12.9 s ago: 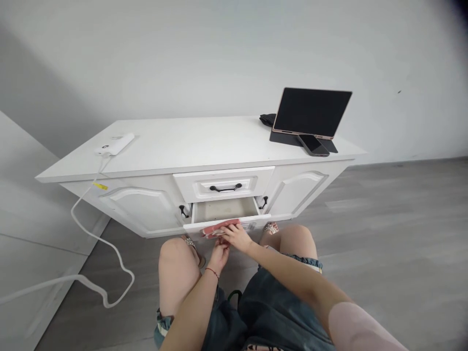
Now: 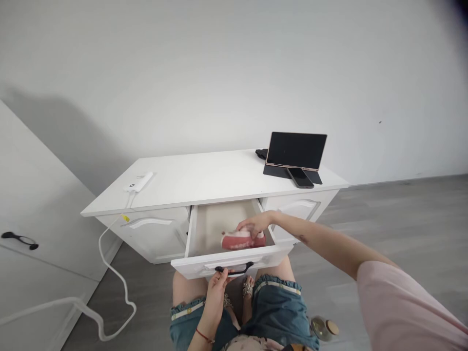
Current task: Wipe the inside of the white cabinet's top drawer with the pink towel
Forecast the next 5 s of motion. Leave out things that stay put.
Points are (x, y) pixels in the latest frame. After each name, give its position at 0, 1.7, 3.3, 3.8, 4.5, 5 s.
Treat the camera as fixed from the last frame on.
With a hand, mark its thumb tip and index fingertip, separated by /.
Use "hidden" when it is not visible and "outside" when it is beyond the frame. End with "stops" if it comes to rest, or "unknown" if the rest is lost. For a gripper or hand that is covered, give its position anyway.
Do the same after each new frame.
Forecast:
pink patterned towel: hidden (218, 253) (196, 283) (251, 272) (216, 265) (273, 250)

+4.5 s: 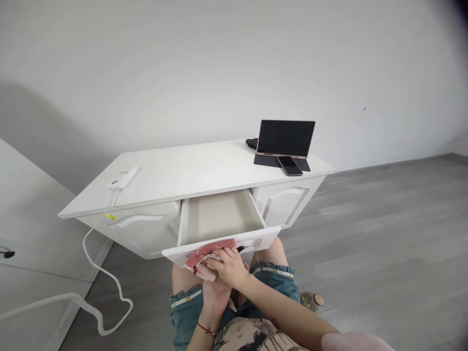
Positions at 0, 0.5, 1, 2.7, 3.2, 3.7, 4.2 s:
pink patterned towel: (209, 257) (264, 239) (257, 250) (256, 254) (243, 277) (234, 274) (234, 279)
white drawer with black handle: (223, 247) (223, 247) (224, 241) (218, 206) stops
right hand: (213, 263)/(205, 261) (270, 244)/(266, 235) (257, 254)/(260, 244) (261, 242)/(252, 243) (258, 245)/(255, 233) (235, 279)/(228, 274) (237, 288)/(229, 270)

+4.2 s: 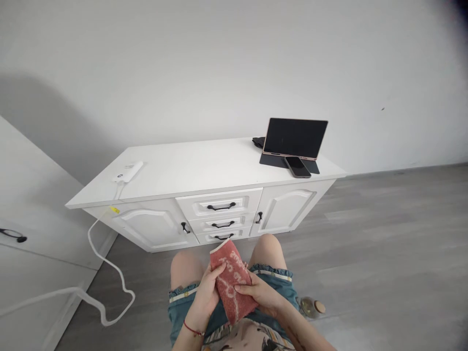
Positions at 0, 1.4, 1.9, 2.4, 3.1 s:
pink patterned towel: (233, 281) (267, 274) (267, 241) (256, 236) (260, 238)
left hand: (226, 262)/(223, 257) (225, 285)/(217, 273) (222, 236)/(219, 233) (217, 227)/(217, 226) unknown
right hand: (236, 290)/(228, 270) (271, 273)/(263, 274) (273, 239)/(266, 239) (260, 235)/(255, 233) (264, 238)/(261, 235)

